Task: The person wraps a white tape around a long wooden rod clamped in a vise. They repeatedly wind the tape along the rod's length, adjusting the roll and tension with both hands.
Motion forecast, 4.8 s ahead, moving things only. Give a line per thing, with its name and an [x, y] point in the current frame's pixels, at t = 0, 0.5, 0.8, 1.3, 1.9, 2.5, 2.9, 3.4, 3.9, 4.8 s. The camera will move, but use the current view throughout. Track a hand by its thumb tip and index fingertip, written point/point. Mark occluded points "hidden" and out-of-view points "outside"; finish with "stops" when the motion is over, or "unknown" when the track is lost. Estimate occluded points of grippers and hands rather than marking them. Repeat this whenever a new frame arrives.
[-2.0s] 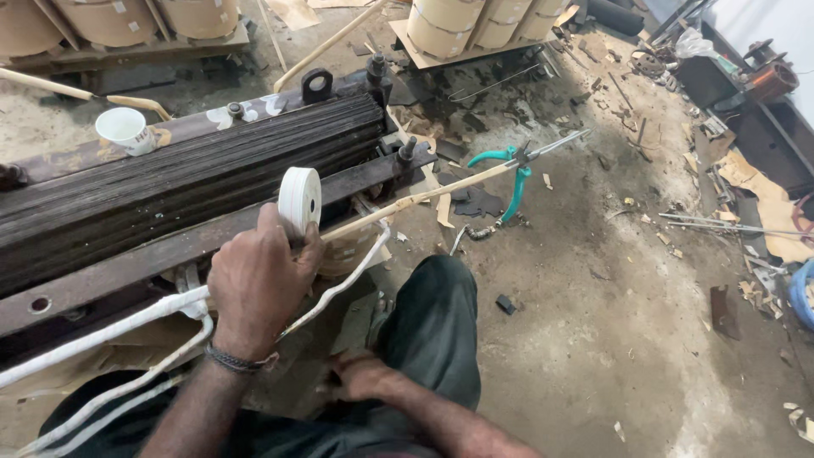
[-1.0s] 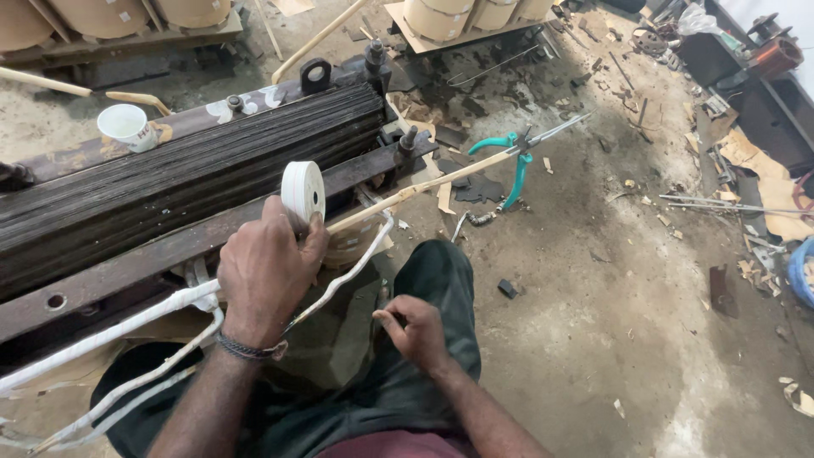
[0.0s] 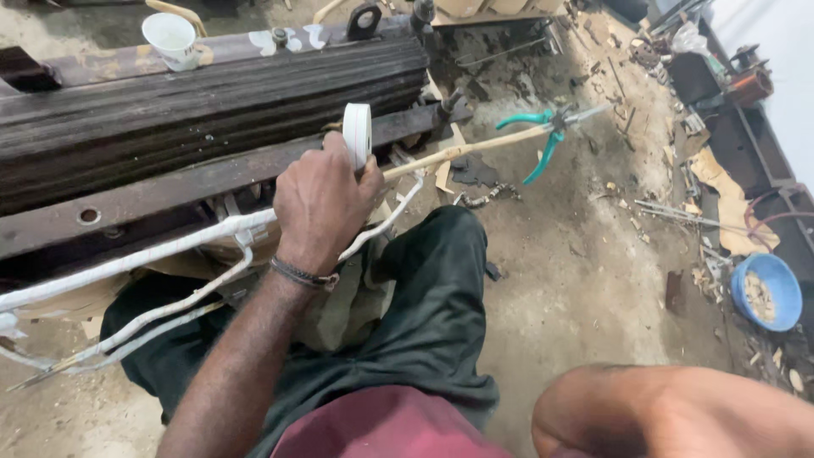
roll of white cloth tape: [357, 135] [351, 144] [348, 146] [351, 152] [351, 163] [392, 213] [414, 198] [416, 180] [424, 161] [429, 167]
left hand: [374, 162]/[338, 164] [370, 166]/[332, 171] [375, 162]/[329, 179] [366, 169]/[330, 182] [359, 193]/[337, 169] [345, 202]/[351, 179] [391, 217]/[379, 176] [388, 173]/[379, 142] [395, 160]/[379, 133] [400, 161]/[385, 138]
right hand: [718, 421]/[808, 431] [363, 223]/[393, 192] [346, 207]/[364, 181] [341, 185]/[372, 141] [352, 191]/[373, 156] [385, 217]/[400, 200] [403, 176]/[419, 157] [391, 132]/[422, 102] [240, 72]/[265, 38] [210, 64]/[206, 44]

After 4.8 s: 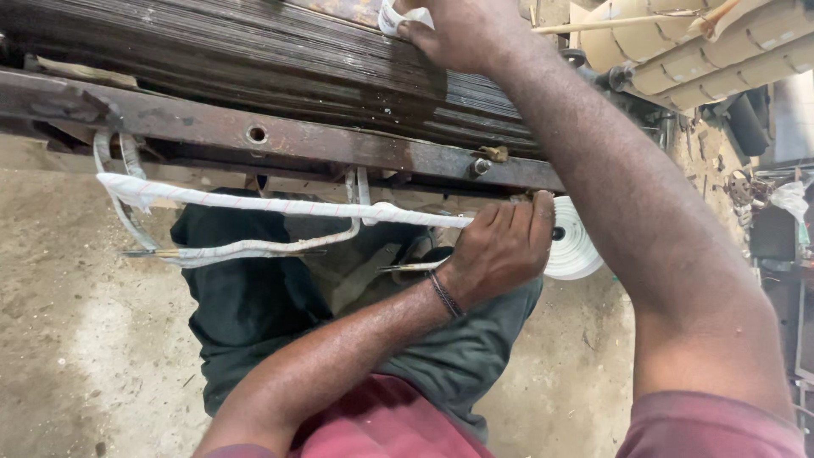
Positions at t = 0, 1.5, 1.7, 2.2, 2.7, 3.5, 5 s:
roll of white cloth tape: [566, 238] [551, 242] [543, 239] [529, 233] [529, 218] [523, 217] [553, 247]
left hand: [539, 217]/[538, 189] [541, 233]/[536, 196] [541, 239]/[534, 195] [542, 242]/[523, 195] [543, 234]/[524, 221] [548, 233]/[517, 226] [528, 218]/[539, 193]

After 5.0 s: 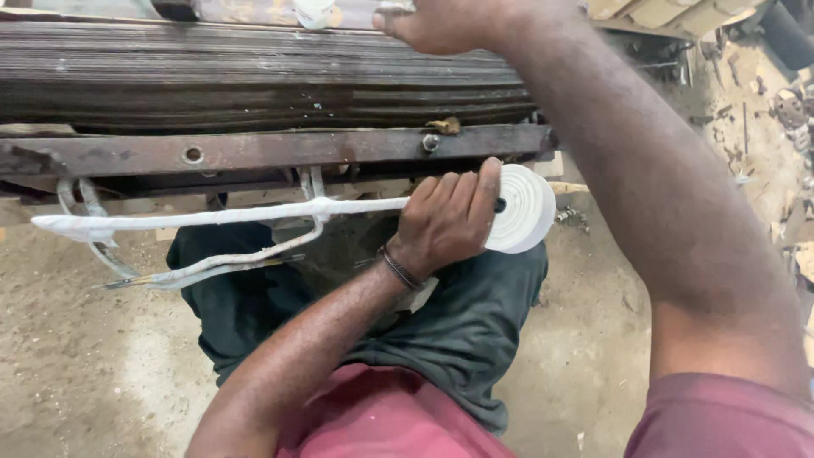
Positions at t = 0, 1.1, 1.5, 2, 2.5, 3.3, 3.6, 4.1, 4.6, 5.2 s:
roll of white cloth tape: [514, 209] [506, 221] [506, 222] [514, 217] [509, 215] [484, 219] [481, 217] [484, 217] [474, 214] [473, 212]
left hand: [485, 183]/[488, 154] [486, 184]/[490, 160] [487, 185]/[493, 162] [491, 182]/[491, 160] [485, 181]/[489, 157] [479, 197]/[476, 164] [489, 202]/[477, 162] [496, 203]/[479, 163] [491, 211]/[470, 166] [486, 205]/[468, 165]
right hand: [374, 29]/[383, 0] [312, 43]/[322, 22] [312, 31]/[325, 20] outside outside [581, 213]/[548, 195] [533, 228]/[510, 197] [581, 209]/[561, 192] [492, 239]/[525, 210] [514, 248]/[505, 219]

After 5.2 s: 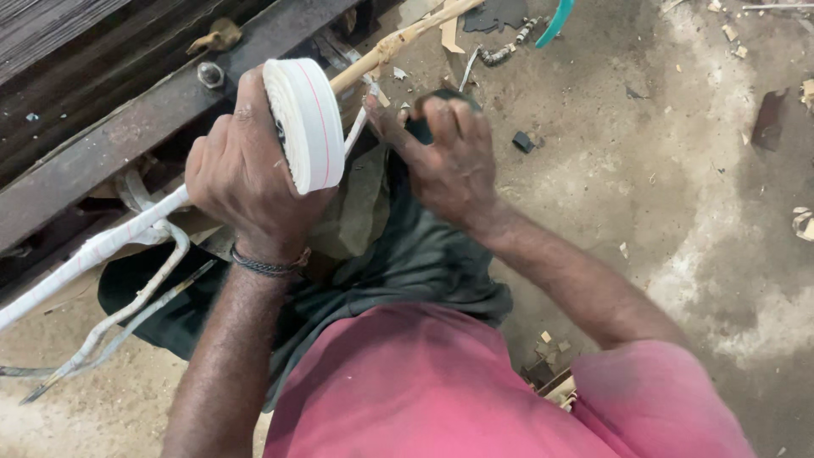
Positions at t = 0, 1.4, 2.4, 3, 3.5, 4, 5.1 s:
roll of white cloth tape: [303, 125] [299, 105] [257, 60] hidden hidden [307, 125] hidden
left hand: [311, 106]/[250, 66] [322, 104]/[265, 72] [279, 53]/[244, 80] [219, 78]/[164, 101] [267, 71]/[251, 72] [275, 44]/[248, 67] [340, 74]/[278, 50]
right hand: [416, 125]/[375, 99] [380, 144]/[401, 83] [344, 121]/[369, 81] [279, 121]/[299, 54] [278, 117]/[307, 48] [322, 141]/[323, 102] unknown

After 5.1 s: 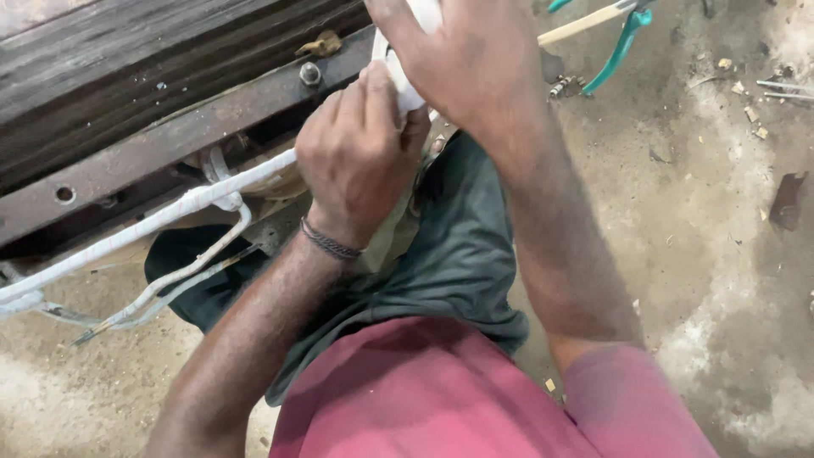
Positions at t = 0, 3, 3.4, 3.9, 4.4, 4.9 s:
roll of white cloth tape: hidden hidden [414, 110] [501, 98] [435, 55] [416, 48]

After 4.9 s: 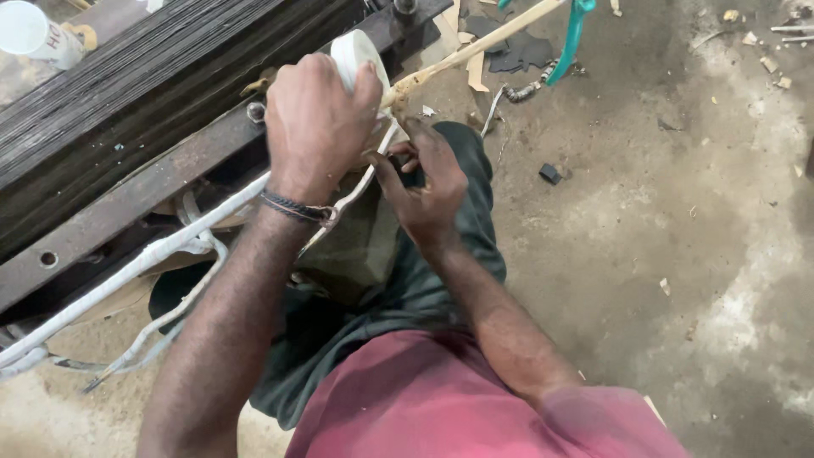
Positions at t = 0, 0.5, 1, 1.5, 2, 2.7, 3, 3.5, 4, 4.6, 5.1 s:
roll of white cloth tape: [359, 69] [353, 72] [347, 89] [349, 102] [374, 156] [421, 110] [405, 78] [375, 18] [360, 12] [337, 58] [339, 91]
left hand: [368, 64]/[336, 102] [361, 72]/[325, 85] [321, 92]/[340, 76] [317, 99]/[336, 98] [349, 141]/[352, 113] [418, 135]/[379, 88] [414, 110]/[367, 76] [386, 165]/[363, 145] [372, 96]/[312, 40] [386, 87]/[314, 21] [389, 101]/[300, 65]
right hand: [378, 151]/[403, 116] [366, 130]/[386, 105] [365, 126]/[373, 107] [367, 134]/[378, 110] [387, 147]/[395, 123] [386, 47]/[442, 31] [377, 101]/[416, 22] [363, 47]/[370, 17] [363, 20]/outside [321, 47]/outside [408, 158]/[415, 135]

